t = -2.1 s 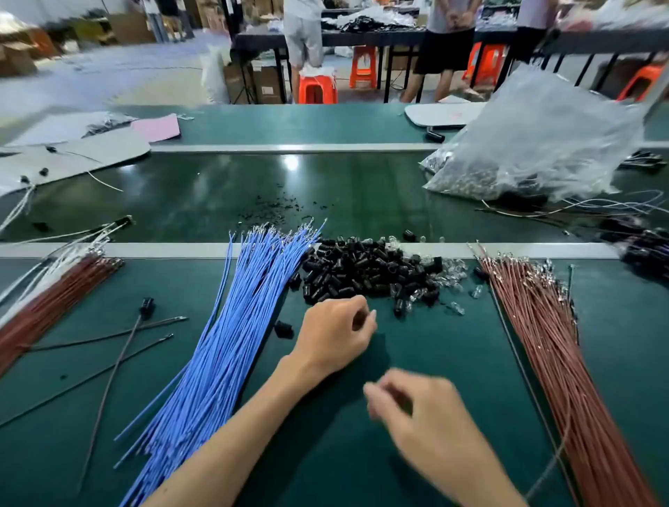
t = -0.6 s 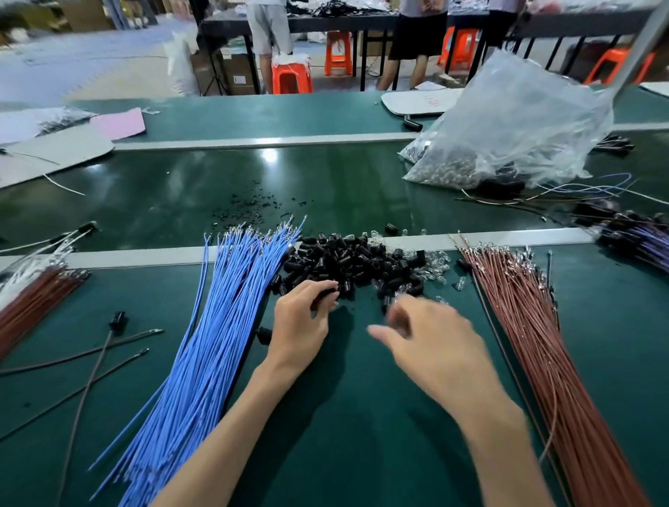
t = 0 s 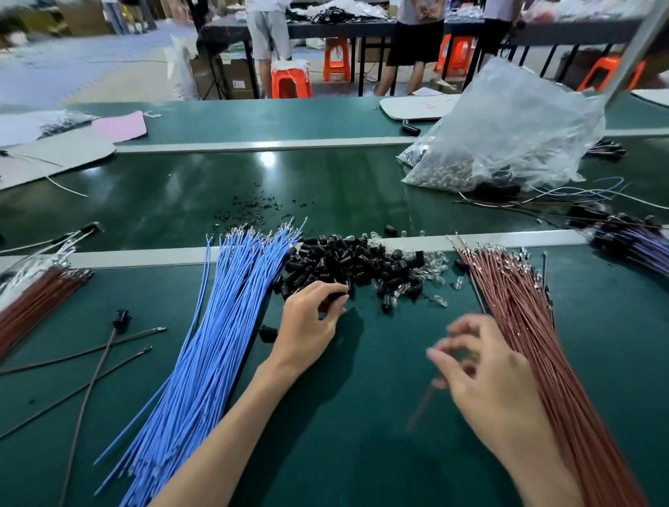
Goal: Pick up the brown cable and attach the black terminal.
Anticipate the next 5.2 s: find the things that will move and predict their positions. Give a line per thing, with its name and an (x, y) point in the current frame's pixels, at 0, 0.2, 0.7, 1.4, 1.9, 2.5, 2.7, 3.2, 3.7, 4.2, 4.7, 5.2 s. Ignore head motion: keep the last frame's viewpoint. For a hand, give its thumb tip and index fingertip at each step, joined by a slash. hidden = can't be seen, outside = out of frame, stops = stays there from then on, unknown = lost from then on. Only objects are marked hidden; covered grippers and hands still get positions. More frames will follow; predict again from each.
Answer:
black terminal socket: (331, 300) (338, 294) (318, 282) (323, 284) (323, 283) (330, 284) (327, 284) (334, 289) (330, 286) (333, 290) (344, 291) (346, 293)
brown cable: (476, 340) (424, 258) (405, 222) (413, 219) (411, 218) (413, 221) (409, 226) (406, 222) (405, 226) (400, 233) (397, 248) (383, 259)
left hand: (344, 298)/(345, 286) (345, 299)/(347, 285) (325, 285)/(327, 268) (329, 287)/(323, 277) (330, 287)/(323, 277) (333, 287)/(334, 278) (331, 283)/(332, 277) (335, 289)/(338, 280) (330, 284)/(333, 279) (334, 287)/(335, 282) (350, 297)/(352, 285) (349, 296)/(351, 290)
right hand: (422, 348)/(440, 334) (372, 267)/(404, 249) (373, 236)/(370, 239) (360, 252)/(352, 262) (361, 250)/(353, 259) (353, 256)/(347, 262) (349, 260)/(344, 266) (342, 275)/(346, 273) (338, 279)/(344, 277) (335, 282)/(337, 280) (342, 280)/(346, 280) (347, 262)/(348, 272)

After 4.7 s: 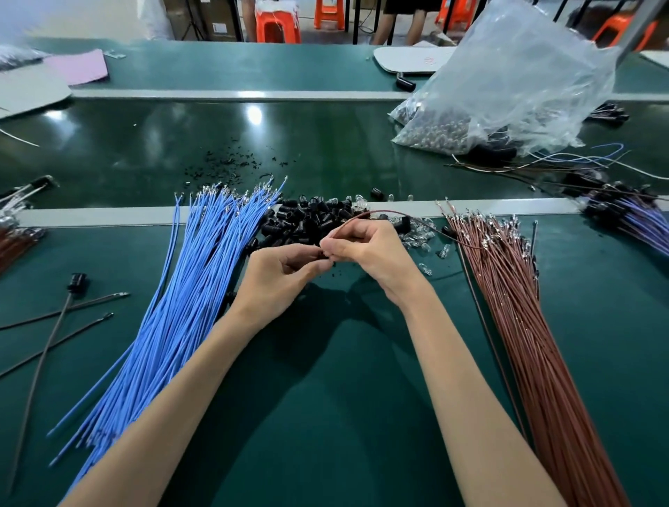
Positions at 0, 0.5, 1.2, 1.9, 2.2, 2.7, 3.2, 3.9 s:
black terminal socket: (323, 257) (324, 259) (299, 283) (282, 282) (315, 266) (321, 272) (321, 272) (330, 272)
brown cable: (382, 211) (366, 223) (350, 250) (338, 254) (335, 211) (340, 176) (328, 203) (334, 259)
left hand: (329, 264)/(331, 250) (328, 262)/(331, 257) (308, 289)/(307, 295) (287, 285)/(291, 291) (316, 272)/(324, 272) (328, 270)/(335, 268) (325, 271)/(337, 273) (336, 267)/(344, 270)
right hand: (320, 246)/(325, 245) (327, 226)/(327, 237) (446, 211)/(439, 217) (473, 215)/(457, 214) (429, 193)/(426, 194) (406, 192)/(391, 178) (313, 240)/(321, 241) (343, 212)/(346, 221)

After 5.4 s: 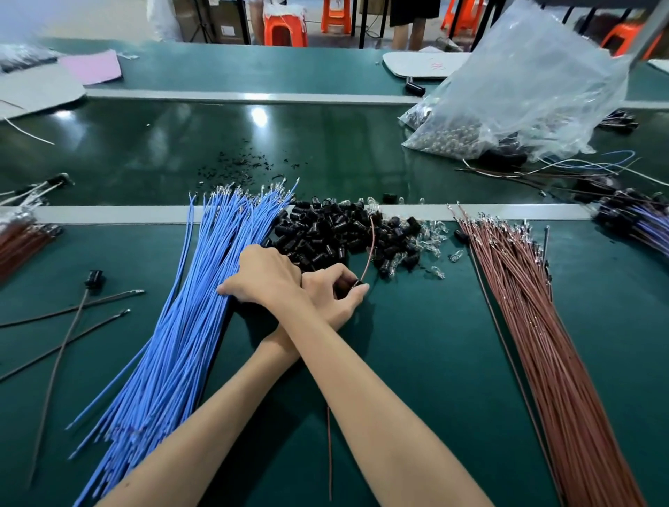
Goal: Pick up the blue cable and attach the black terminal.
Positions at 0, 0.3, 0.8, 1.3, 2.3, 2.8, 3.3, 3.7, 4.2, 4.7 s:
black terminal socket: (349, 287) (351, 286) (328, 279) (324, 272) (323, 269) (326, 266) (340, 268) stops
brown cable: (334, 350) (331, 350) (313, 339) (299, 334) (289, 331) (292, 330) (326, 335) (328, 335) (329, 335) (334, 338)
blue cable: hidden (229, 281) (334, 192) (415, 202) (393, 193) (385, 191) (380, 190) (375, 196) (371, 211) (343, 250)
left hand: (363, 282)/(354, 285) (364, 284)/(356, 288) (341, 282)/(340, 289) (334, 277)/(337, 254) (332, 277)/(331, 264) (332, 272)/(333, 259) (351, 275)/(347, 256) (352, 274)/(342, 253) stops
right hand: (229, 285)/(246, 281) (232, 270)/(245, 273) (340, 164)/(328, 174) (412, 200)/(421, 186) (350, 228)/(353, 232) (328, 233)/(332, 240) (333, 238)/(342, 243) (326, 250)/(334, 251) (350, 207)/(347, 217) (332, 250)/(338, 254)

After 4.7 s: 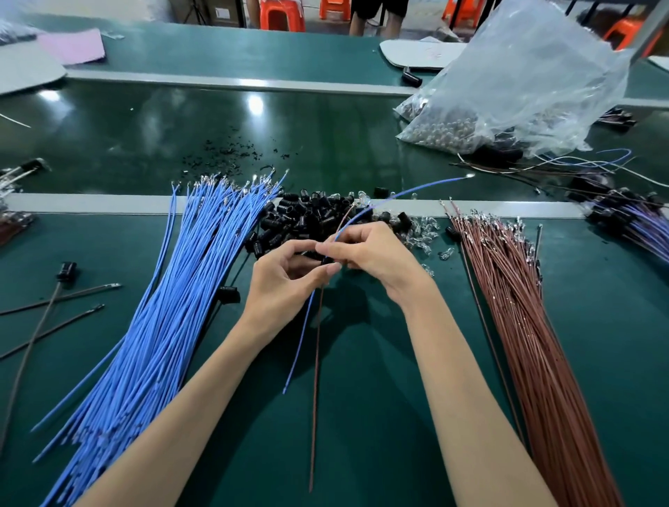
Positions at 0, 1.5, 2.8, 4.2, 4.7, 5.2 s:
black terminal socket: (326, 260) (326, 263) (349, 272) hidden hidden hidden
brown cable: (318, 337) (321, 337) (341, 372) (273, 379) (264, 376) (263, 374)
blue cable: (329, 246) (304, 319) (307, 363) (233, 379) (246, 355) (236, 372)
small clear bulb: hidden hidden hidden (407, 267) (330, 251) (331, 248)
left hand: (337, 266)/(325, 246) (339, 270)/(328, 260) (363, 256)/(354, 264) (337, 254)/(341, 269) (330, 254)/(336, 264) (330, 252)/(327, 263)
right hand: (318, 246)/(325, 250) (319, 243)/(329, 222) (343, 235)/(354, 236) (401, 273)/(411, 267) (324, 258)/(330, 250) (330, 247)/(332, 241)

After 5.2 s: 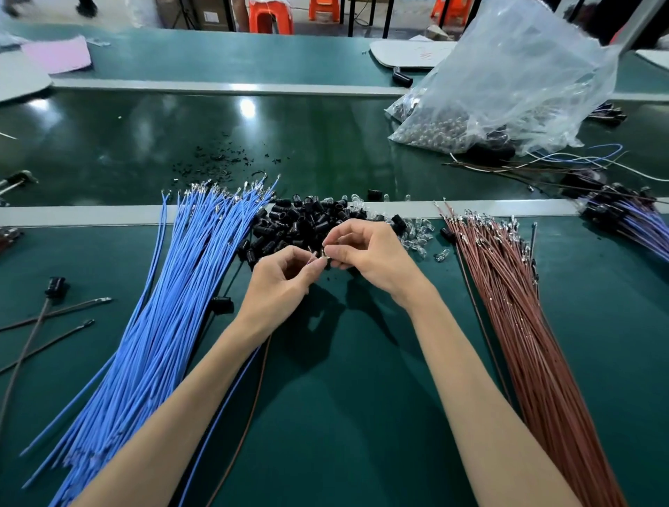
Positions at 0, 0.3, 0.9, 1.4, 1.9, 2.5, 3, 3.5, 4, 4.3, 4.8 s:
black terminal socket: hidden hidden hidden hidden hidden hidden hidden hidden (297, 279) (294, 279) (288, 292)
brown cable: (259, 385) (259, 385) (260, 385) (260, 386) (259, 386) (259, 387) (259, 386) (258, 387) (260, 384) (254, 384) (241, 385)
blue cable: (232, 385) (236, 384) (236, 385) (238, 385) (237, 386) (239, 386) (241, 386) (240, 387) (282, 310) (248, 350) (218, 366)
left hand: (324, 258)/(322, 269) (323, 257)/(322, 269) (321, 256)/(319, 267) (324, 257)/(321, 269) (323, 259)/(319, 269) (320, 257)/(317, 269) (316, 251)/(315, 261) (308, 247)/(316, 250) (312, 243)/(325, 252) (315, 242)/(326, 256) (319, 263)/(325, 284)
right hand: (324, 253)/(325, 247) (322, 254)/(326, 247) (327, 256)/(321, 246) (325, 260)/(322, 251) (325, 258)/(322, 247) (324, 255)/(318, 252) (321, 254)/(314, 241) (327, 251)/(319, 239) (324, 251)/(318, 234) (324, 251)/(319, 236) (325, 266)/(313, 252)

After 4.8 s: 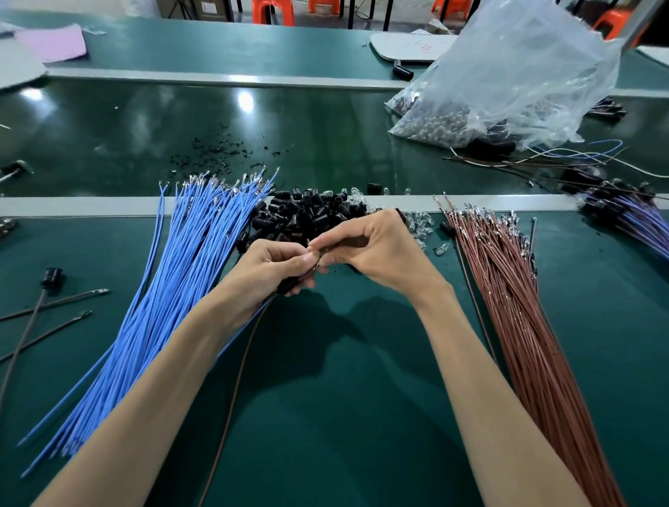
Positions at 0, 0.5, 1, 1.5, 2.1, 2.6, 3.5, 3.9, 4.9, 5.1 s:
black terminal socket: (287, 284) (307, 269) (317, 256) (318, 247) (323, 249) (312, 257) (342, 272) (349, 280) stops
brown cable: (239, 376) (263, 372) (260, 373) (238, 368) (216, 372) (213, 375) (205, 379) hidden hidden hidden
blue cable: (216, 358) (219, 361) (212, 357) (208, 357) (204, 354) (201, 363) (216, 349) hidden hidden (335, 288)
small clear bulb: (319, 252) (335, 240) (338, 238) (329, 237) (337, 240) (326, 252) (355, 265) (357, 274) stops
left hand: (319, 255)/(324, 276) (274, 219)/(280, 220) (317, 267)/(327, 281) (314, 247)/(323, 273) (322, 249)/(313, 281) (315, 259)/(315, 287) (330, 286)/(325, 292) (350, 260)/(361, 248) (349, 282)/(349, 269) (341, 275)/(338, 262)
right hand: (324, 259)/(313, 244) (340, 245)/(331, 222) (342, 243)/(335, 222) (328, 241)/(324, 220) (322, 263)/(316, 240) (309, 269)/(310, 265) (375, 237)/(369, 240) (424, 280)/(425, 266) (474, 342)/(499, 343) (475, 345)/(497, 343)

